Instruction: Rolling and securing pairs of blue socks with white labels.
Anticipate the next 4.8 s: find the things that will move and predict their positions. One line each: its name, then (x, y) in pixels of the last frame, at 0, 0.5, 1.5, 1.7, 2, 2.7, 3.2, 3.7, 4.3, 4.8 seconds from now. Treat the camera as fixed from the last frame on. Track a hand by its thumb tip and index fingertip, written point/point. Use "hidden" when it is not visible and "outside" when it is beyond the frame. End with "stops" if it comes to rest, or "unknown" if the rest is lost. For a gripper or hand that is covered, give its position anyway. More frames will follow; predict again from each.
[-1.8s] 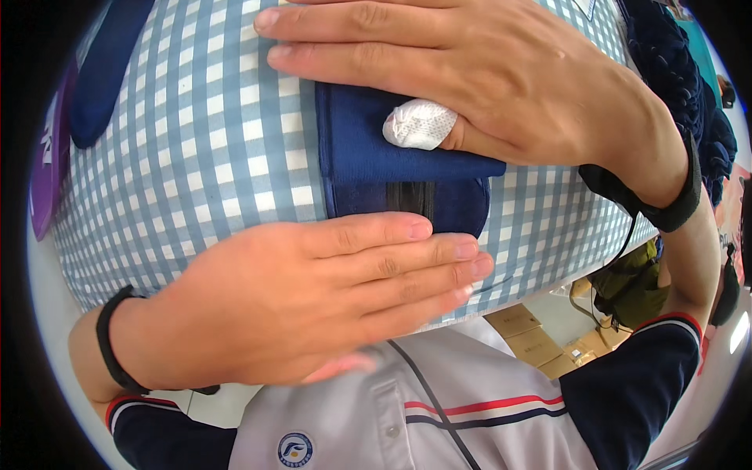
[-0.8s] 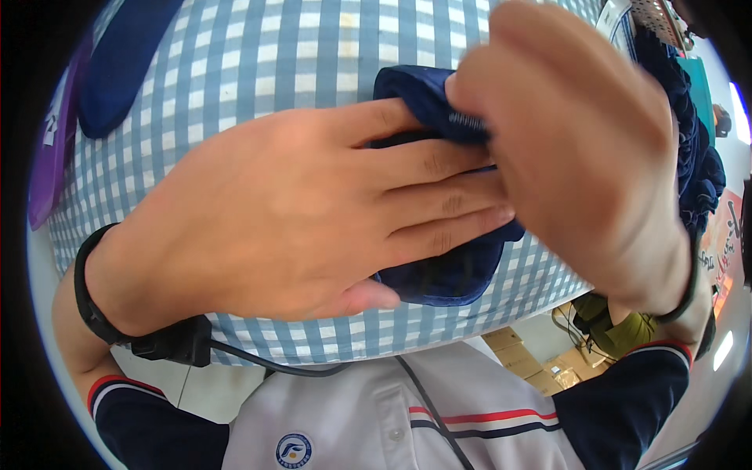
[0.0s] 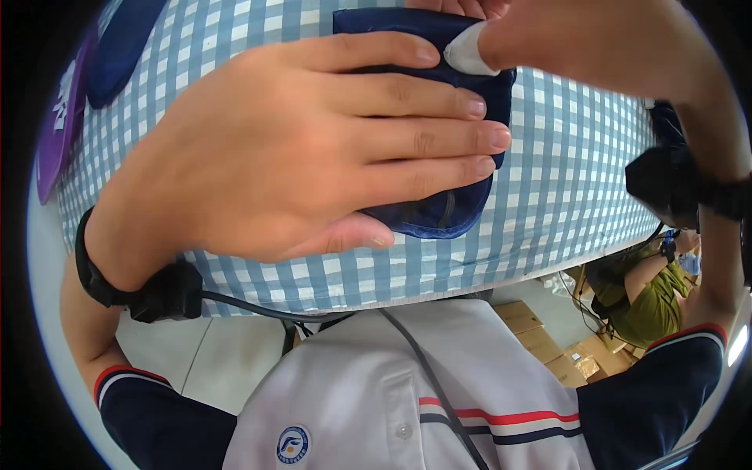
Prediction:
navy satin eye mask: (429, 206) (402, 78) (437, 206) (454, 206) (478, 169) (476, 164) (438, 197) (388, 180) (440, 165) (439, 165)
left hand: (396, 263)/(459, 163) (328, 273)/(411, 215) (367, 154)/(421, 136) (365, 171)/(413, 152) (372, 217)/(421, 192) (386, 189)/(431, 177) (394, 183)/(493, 165) (380, 234)/(346, 106) (429, 178)/(435, 96) (437, 173)/(449, 100)
right hand: (504, 35)/(456, 7) (486, 102)/(471, 66) (520, 154)/(466, 103) (506, 172)/(481, 136) (492, 194)/(480, 158) (502, 199)/(468, 171) (459, 187)/(440, 154) (610, 40)/outside outside unknown

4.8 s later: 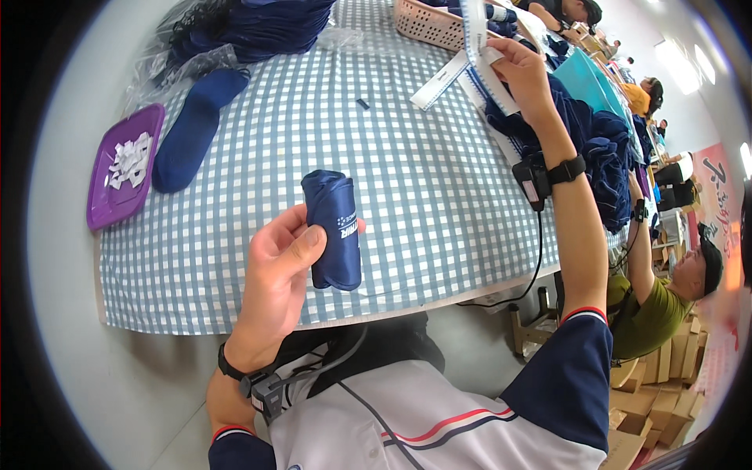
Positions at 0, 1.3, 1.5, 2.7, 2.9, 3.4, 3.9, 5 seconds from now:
navy satin eye mask: (334, 230) (340, 222) (384, 201) (368, 190) (374, 191) (378, 185) (358, 178) (350, 149)
white paper label strip: (474, 29) (454, 112) stops
left hand: (323, 225)/(342, 207) (343, 235)/(332, 204) (355, 220)/(362, 178) (365, 206)/(374, 194) (366, 205)/(370, 186) (347, 199)/(367, 169) (334, 224)/(351, 133) (337, 273)/(377, 201)
right hand: (487, 54)/(480, 43) (482, 197)/(486, 160) (457, 380)/(438, 360) unknown

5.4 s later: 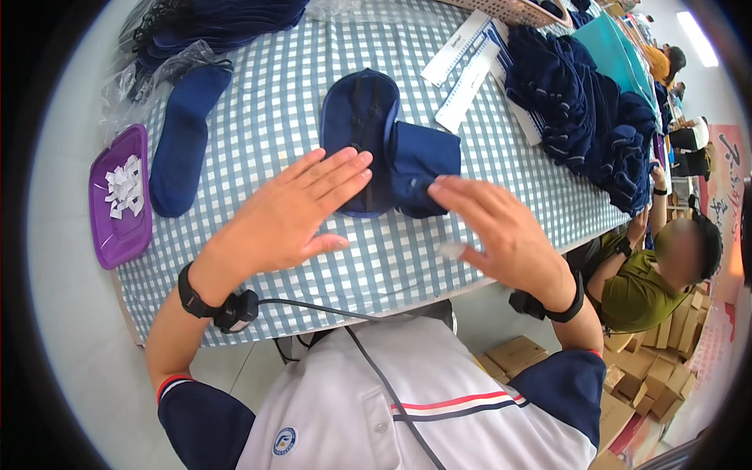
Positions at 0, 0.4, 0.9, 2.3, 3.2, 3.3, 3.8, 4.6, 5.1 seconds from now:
navy satin eye mask: (360, 135) (354, 125) (270, 121) stops
navy grip sock: (425, 164) (420, 167) (491, 183) (416, 238) (464, 265) (486, 264) (461, 183) (461, 227) (461, 227)
navy grip sock: hidden hidden hidden (361, 195) (361, 195) (361, 195) (361, 195) (351, 180) (376, 200)
left hand: (338, 243)/(369, 173) (344, 209)/(370, 185) (247, 184)/(283, 120) (332, 242)/(349, 217) (439, 312)/(459, 240) (449, 303)/(460, 268) (420, 260)/(416, 212) (398, 310)/(394, 285) (412, 278)/(418, 268)
right hand: (456, 241)/(431, 195) (437, 203)/(432, 175) (550, 131)/(523, 96) (375, 90)/(373, 82) (501, 273)/(521, 246) (529, 259)/(561, 222) (474, 158)/(471, 120) (368, 94)/(361, 84) (400, 150)/(400, 140)

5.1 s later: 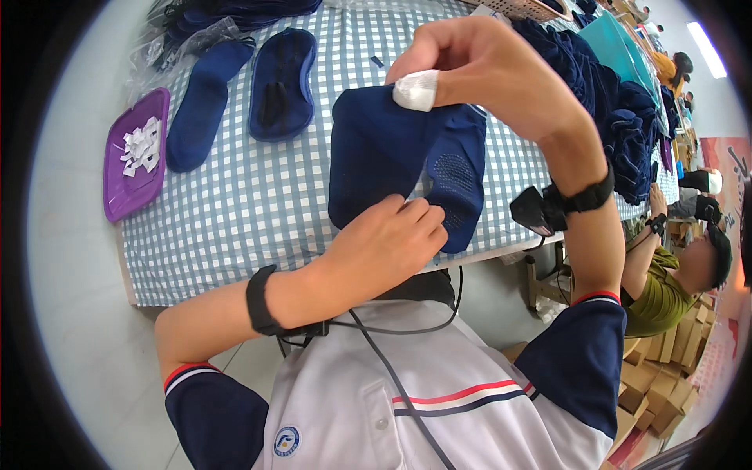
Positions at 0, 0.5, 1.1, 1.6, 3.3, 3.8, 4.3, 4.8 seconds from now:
navy grip sock: (458, 179) (458, 179) (458, 179) (458, 179) (458, 197) (455, 190) (447, 216) (447, 215)
navy grip sock: (378, 147) (582, 187) (449, 210) (451, 221) (457, 203) (452, 199) (446, 229) hidden
left hand: (412, 245)/(419, 235) (388, 304)/(411, 284) (403, 268)/(420, 250) (424, 205)/(439, 169) (439, 224)/(462, 190) (440, 209)/(465, 143) (413, 244)/(455, 207) (406, 239)/(385, 219)
right hand: (399, 91)/(401, 91) (635, 150)/(621, 106) (459, 157)/(460, 142) (474, 197)/(464, 178) (468, 108)/(461, 89) (477, 114)/(468, 101) (478, 176)/(468, 149) (451, 272)/(443, 253)

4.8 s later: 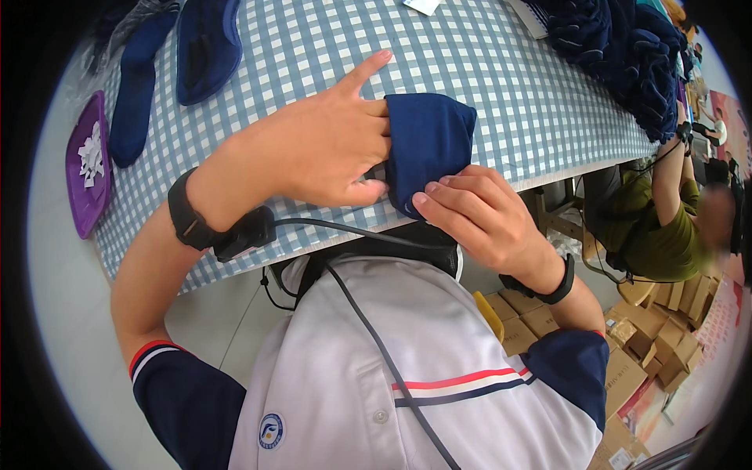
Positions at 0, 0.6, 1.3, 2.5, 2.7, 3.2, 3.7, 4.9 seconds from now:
navy satin eye mask: (208, 47) (208, 47) (208, 47) (281, 99) (282, 97) (276, 97) (291, 105) (279, 97)
navy grip sock: (429, 147) (534, 96) (506, 74) (523, 82) stops
left hand: (380, 182)/(354, 161) (509, 93)/(529, 62) (475, 140)/(507, 102) (269, 129)/(293, 42) (274, 139)/(300, 57) (291, 134)/(291, 50) (297, 155)/(294, 53) (322, 148)/(296, 36)
right hand: (442, 218)/(428, 197) (551, 78)/(554, 57) (512, 112)/(518, 49) (301, 136)/(300, 147) (290, 170)/(284, 178) (321, 264)/(303, 240) (320, 226)/(307, 220) (346, 321)/(313, 262)

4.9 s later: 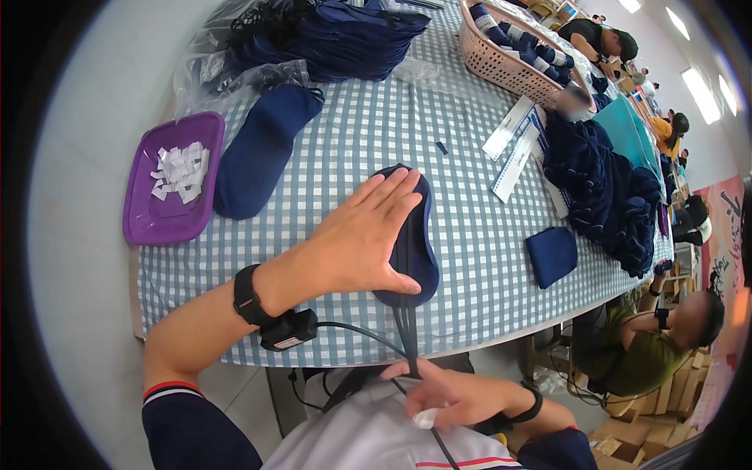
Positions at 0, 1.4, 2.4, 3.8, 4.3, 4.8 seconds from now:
navy satin eye mask: (409, 241) (394, 210) (412, 269) (403, 272) (405, 268) (413, 278)
navy grip sock: (551, 256) (544, 258) (404, 209) (417, 235) hidden hidden
left hand: (411, 284)/(419, 192) (366, 308)/(411, 248) (373, 311)/(418, 254) (383, 283)/(418, 219) (378, 306)/(423, 239) (379, 293)/(420, 259)
right hand: (418, 415)/(390, 370) (562, 242)/(565, 236) (402, 162)/(390, 149) (392, 168)/(362, 125) (416, 193)/(411, 184) (430, 211)/(421, 202)

